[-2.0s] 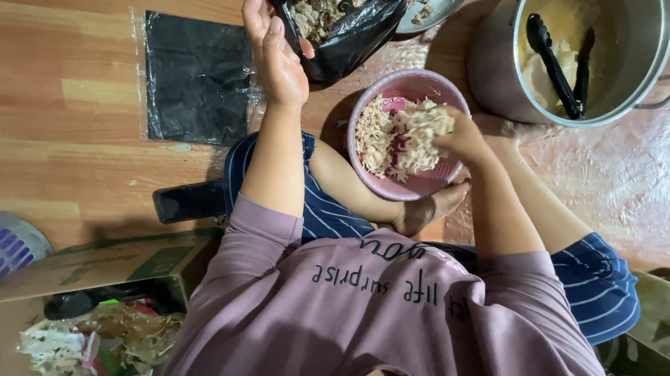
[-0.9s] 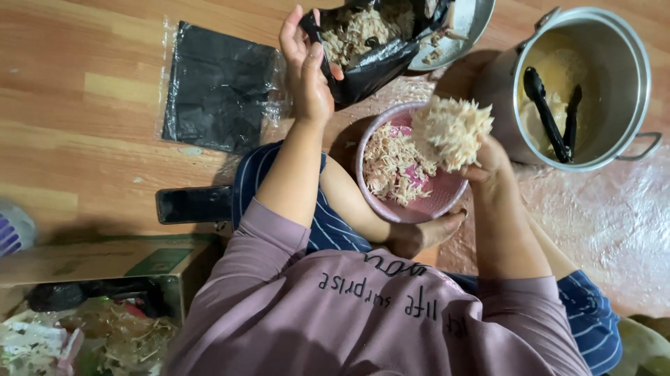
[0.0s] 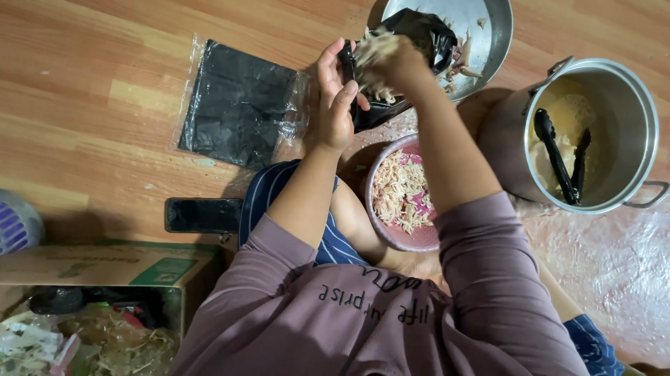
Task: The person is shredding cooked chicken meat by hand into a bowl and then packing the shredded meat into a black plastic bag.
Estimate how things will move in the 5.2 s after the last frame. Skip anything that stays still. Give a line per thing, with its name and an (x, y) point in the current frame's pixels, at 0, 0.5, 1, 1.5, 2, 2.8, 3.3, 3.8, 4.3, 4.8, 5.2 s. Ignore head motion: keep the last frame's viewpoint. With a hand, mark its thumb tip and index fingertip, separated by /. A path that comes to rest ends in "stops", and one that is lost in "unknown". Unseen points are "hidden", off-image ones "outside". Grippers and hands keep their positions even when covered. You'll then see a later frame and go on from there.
black plastic bag of shredded chicken: (403, 65) (406, 67) (394, 86) (402, 84) (405, 72) (411, 97) (407, 113) stops
left hand: (350, 85)/(339, 40) (351, 87)/(343, 44) (354, 92)/(348, 47) (365, 100)/(359, 53) (364, 94)/(362, 51) (371, 103)/(371, 61) (370, 104)/(369, 64) (368, 100)/(365, 60) (372, 104)/(374, 68) stops
right hand: (375, 68)/(385, 52) (387, 73)/(381, 68) (430, 61)/(430, 52) (425, 99)/(428, 97) (407, 62)/(411, 63) (446, 123)/(448, 125) (425, 201)/(426, 182) (434, 197)/(443, 173) (432, 213)/(429, 206) (438, 202)/(431, 194) (435, 197)/(430, 184)

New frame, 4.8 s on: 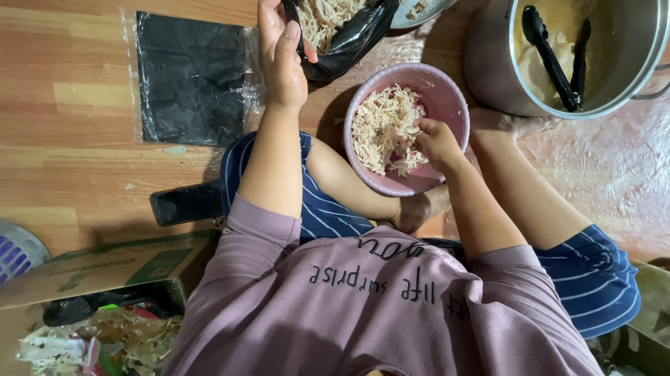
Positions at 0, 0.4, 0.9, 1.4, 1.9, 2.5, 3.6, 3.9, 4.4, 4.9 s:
right hand: (416, 138)/(408, 130) (410, 132)/(403, 119) (412, 132)/(405, 122) (420, 107)/(405, 125) (383, 141)/(391, 99) (380, 168)/(363, 116) (399, 125)/(388, 118) (403, 130)/(410, 127) (405, 153)/(402, 111) (401, 160)/(396, 123)

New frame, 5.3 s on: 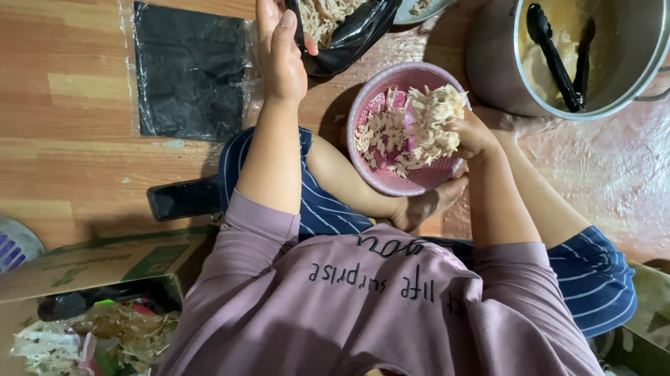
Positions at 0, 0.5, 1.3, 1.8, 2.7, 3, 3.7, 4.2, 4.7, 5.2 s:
black plastic bag of shredded chicken: (341, 31) (337, 29) (338, 35) (336, 34) (356, 37) stops
handful of shredded chicken: (435, 120) (434, 121) (420, 118) hidden hidden hidden hidden hidden hidden hidden
left hand: (289, 21)/outside (281, 23)/outside (283, 21)/outside (298, 16)/outside (415, 118)/(411, 105) (415, 110)/(412, 98) (410, 107)/(407, 98) (411, 112)/(414, 98) (412, 113)/(411, 98) (413, 115)/(409, 113)
right hand: (438, 122)/(424, 98) (445, 129)/(426, 110) (428, 127)/(438, 116) (384, 103)/(401, 101) (419, 116)/(422, 112) (424, 114)/(428, 106) (426, 114)/(423, 105) (431, 113)/(431, 110) (439, 113)/(440, 112) (422, 116)/(425, 108)

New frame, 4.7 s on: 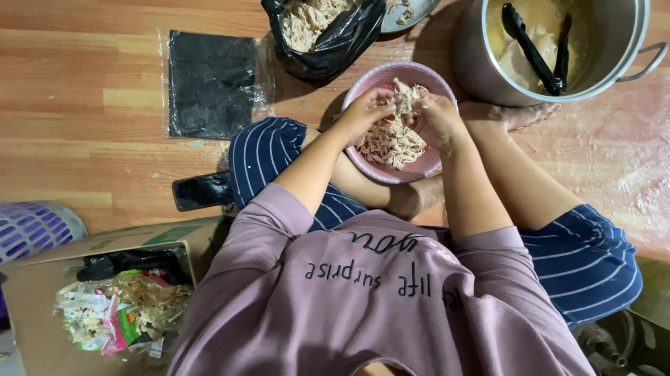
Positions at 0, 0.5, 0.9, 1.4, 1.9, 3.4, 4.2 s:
small piece of cooked chicken: (403, 99) (403, 101) (393, 106) (401, 104) (398, 104) (386, 122) (392, 115)
left hand: (393, 106)/(392, 93) (394, 107)/(391, 106) (387, 96)/(386, 102) (390, 109)/(391, 101) (386, 105)/(388, 103) (378, 122)/(380, 117) (385, 116)/(388, 114)
right hand: (414, 102)/(415, 101) (402, 108)/(406, 101) (386, 114)/(393, 109) (399, 114)/(401, 113) (396, 112)/(398, 110) (386, 127)/(388, 127) (399, 112)/(399, 109)

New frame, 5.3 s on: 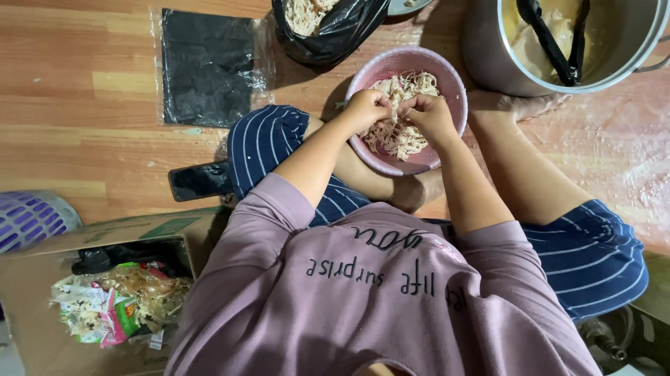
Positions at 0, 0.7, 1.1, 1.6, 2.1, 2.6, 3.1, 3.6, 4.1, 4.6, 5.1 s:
small piece of cooked chicken: hidden hidden hidden hidden hidden (404, 112) (404, 112) (404, 112) (403, 113) (402, 106) (415, 98)
left hand: (393, 114)/(392, 108) (385, 101)/(392, 88) (380, 92)/(388, 81) (379, 87)/(384, 78) (383, 95)/(387, 88) (399, 116)/(396, 112) (378, 97)/(389, 84) (385, 94)/(388, 84) (397, 114)/(396, 104) (399, 104)/(396, 93) (401, 102)/(400, 97)
right hand: (404, 112)/(402, 108) (410, 133)/(425, 101) (415, 115)/(428, 98) (395, 140)/(415, 127) (416, 137)/(419, 131) (408, 115)/(411, 114) (418, 144)/(419, 141) (406, 150)/(416, 150) (408, 115)/(411, 110) (411, 108)/(413, 105) (428, 101)/(423, 97)

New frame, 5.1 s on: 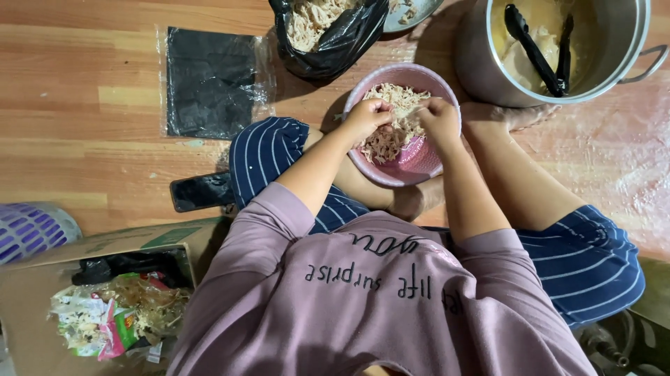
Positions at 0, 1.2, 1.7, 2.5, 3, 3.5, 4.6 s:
black plastic bag of shredded chicken: (328, 34) (328, 34) (328, 34) outside outside outside outside
handful of shredded chicken: hidden hidden (378, 111) (390, 100) (360, 49) outside outside
left hand: (393, 116)/(391, 111) (377, 114)/(381, 97) (339, 62)/(329, 44) outside outside outside outside
right hand: (418, 115)/(413, 111) (416, 117)/(416, 109) (387, 134)/(382, 103) (395, 116)/(390, 94) (376, 59)/(361, 38) outside (347, 129)/(346, 83)

